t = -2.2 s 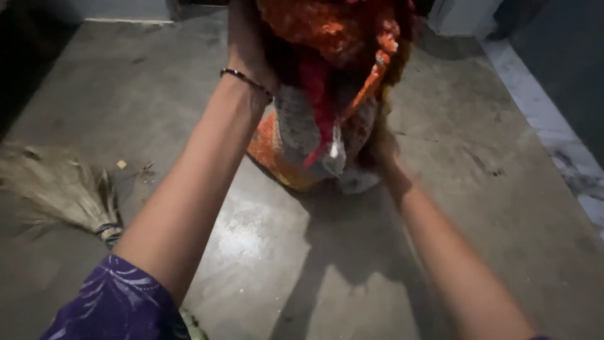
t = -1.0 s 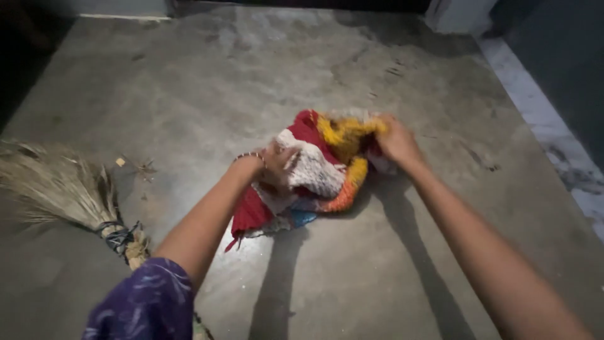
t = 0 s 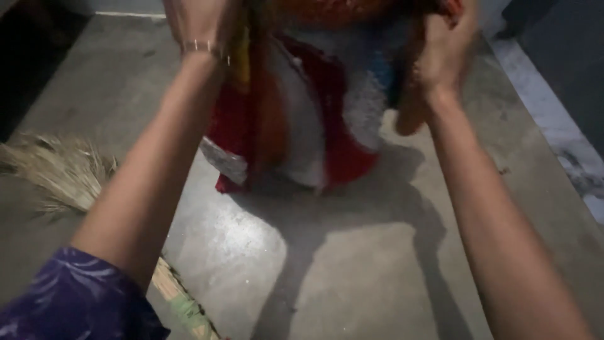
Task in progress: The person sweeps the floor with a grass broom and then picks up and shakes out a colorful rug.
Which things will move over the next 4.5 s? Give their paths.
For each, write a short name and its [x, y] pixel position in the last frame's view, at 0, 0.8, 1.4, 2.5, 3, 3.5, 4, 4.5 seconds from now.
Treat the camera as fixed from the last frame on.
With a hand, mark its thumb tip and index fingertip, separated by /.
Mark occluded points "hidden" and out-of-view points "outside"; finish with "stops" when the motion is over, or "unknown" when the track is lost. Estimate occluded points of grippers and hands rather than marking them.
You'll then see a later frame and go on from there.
colorful knitted rug: [307, 85] [298, 113] [282, 91] outside hidden hidden outside outside
left hand: outside/[220, 9] outside [312, 71]/[249, 1] outside unknown
right hand: [433, 20]/outside [328, 147]/[331, 122] outside outside outside outside outside outside

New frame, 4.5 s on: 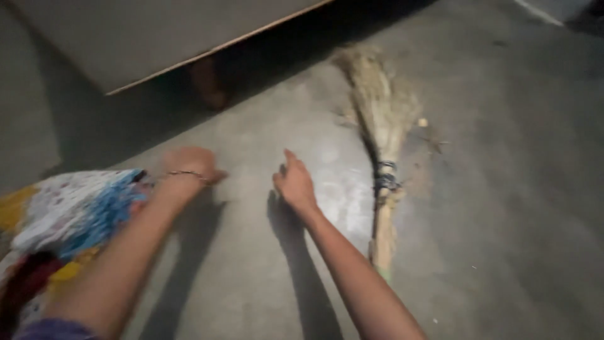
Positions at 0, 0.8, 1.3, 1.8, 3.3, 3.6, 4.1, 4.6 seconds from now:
grass broom: [385, 170] [405, 158] [435, 226] [486, 247] [512, 278] [526, 252] [479, 200] [475, 214]
left hand: [226, 174]/[204, 169] [412, 192]/[390, 159] [456, 262]/[427, 229] [492, 285]/[476, 246] [516, 335]/[496, 282] [538, 295]/[523, 253] [480, 231]/[459, 199] [488, 242]/[462, 203]
right hand: [276, 176]/[287, 151] [406, 221]/[420, 192] [473, 297]/[472, 259] [510, 326]/[507, 286] outside/[530, 322] [541, 332]/[552, 300] [492, 272]/[497, 243] [498, 284]/[493, 271]

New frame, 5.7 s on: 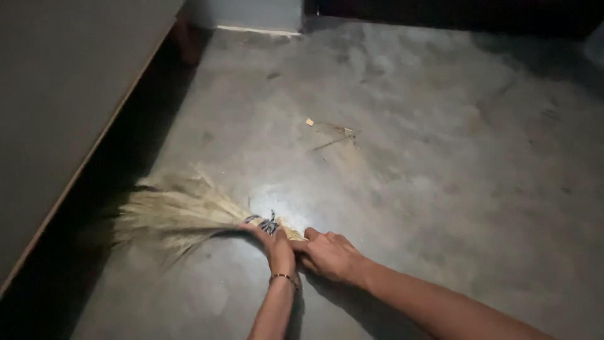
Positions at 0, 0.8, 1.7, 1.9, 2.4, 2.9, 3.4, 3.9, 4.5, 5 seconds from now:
grass broom: [250, 223] [281, 170] [272, 183] [314, 170] [279, 146] [285, 144] [352, 137] [287, 77] [243, 97] [334, 114]
left hand: [281, 227]/[242, 223] [299, 187]/[268, 166] [283, 202]/[258, 180] [320, 194]/[300, 166] [292, 167]/[266, 147] [294, 159]/[273, 143] [358, 156]/[345, 133] [299, 101]/[271, 79] [254, 116]/[241, 101] [339, 136]/[330, 116]
right hand: [306, 258]/[287, 242] [306, 226]/[300, 212] [293, 233]/[293, 206] [322, 225]/[328, 198] [303, 203]/[296, 176] [305, 186]/[302, 165] [352, 183]/[358, 164] [298, 121]/[300, 104] [254, 126]/[254, 122] [332, 153]/[331, 149]

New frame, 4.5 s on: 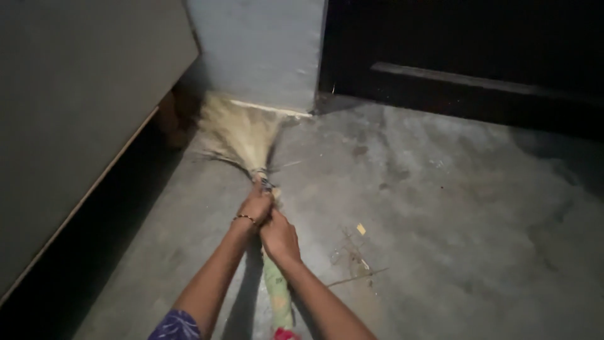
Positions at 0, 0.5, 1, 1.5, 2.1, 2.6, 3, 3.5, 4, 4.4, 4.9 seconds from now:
grass broom: [260, 176] [360, 206] [336, 253] [380, 258] [408, 292] outside [445, 292] [460, 332] outside outside [479, 308]
left hand: [269, 193]/[259, 174] [363, 231]/[355, 203] [369, 288]/[338, 247] [409, 296]/[384, 253] outside/[411, 295] outside [477, 323]/[450, 285] outside outside outside outside/[495, 319]
right hand: [266, 217]/[267, 209] [354, 258]/[353, 248] [367, 327]/[362, 301] [410, 332]/[405, 312] outside outside outside outside outside outside outside

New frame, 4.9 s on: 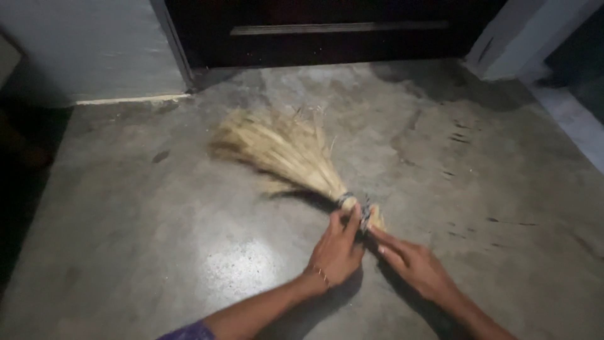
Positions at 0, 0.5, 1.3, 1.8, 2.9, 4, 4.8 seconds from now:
grass broom: [345, 200] [331, 218] [513, 233] outside outside [567, 250] [562, 187]
left hand: [357, 250]/[357, 203] [345, 262]/[341, 221] [440, 282]/[437, 270] outside outside/[481, 307] [492, 282]/[484, 271] [481, 266]/[463, 252]
right hand: [381, 252]/[372, 225] [364, 263]/[355, 234] [470, 272]/[475, 264] outside [536, 333]/outside [508, 262]/[548, 266] [510, 222]/[537, 217]

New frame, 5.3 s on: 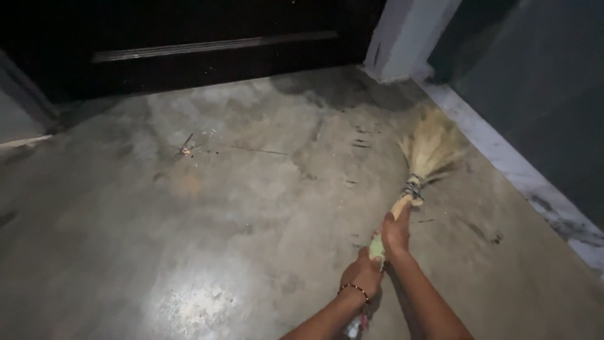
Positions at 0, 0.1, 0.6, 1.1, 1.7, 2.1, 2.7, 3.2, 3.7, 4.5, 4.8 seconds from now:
grass broom: [414, 183] [402, 174] [380, 157] [423, 142] [372, 133] [378, 135] [337, 142] [331, 154] [400, 223] [315, 187] [356, 240]
left hand: [379, 260]/[369, 256] [374, 259]/[365, 252] [367, 267]/[348, 247] [392, 204]/[389, 191] [375, 210]/[362, 198] [389, 237]/[373, 215] [353, 234]/[339, 221] [374, 279]/[346, 256] [349, 264]/[342, 255] [319, 239]/[318, 226] [328, 281]/[335, 265]
right hand: [390, 214]/[411, 201] [380, 212]/[398, 196] [365, 207]/[386, 189] [398, 175]/[413, 164] [364, 178]/[375, 158] [378, 193]/[389, 172] [335, 192]/[345, 172] [345, 223]/[353, 197] [371, 276]/[392, 257] [306, 272]/[333, 245] [345, 286]/[349, 275]

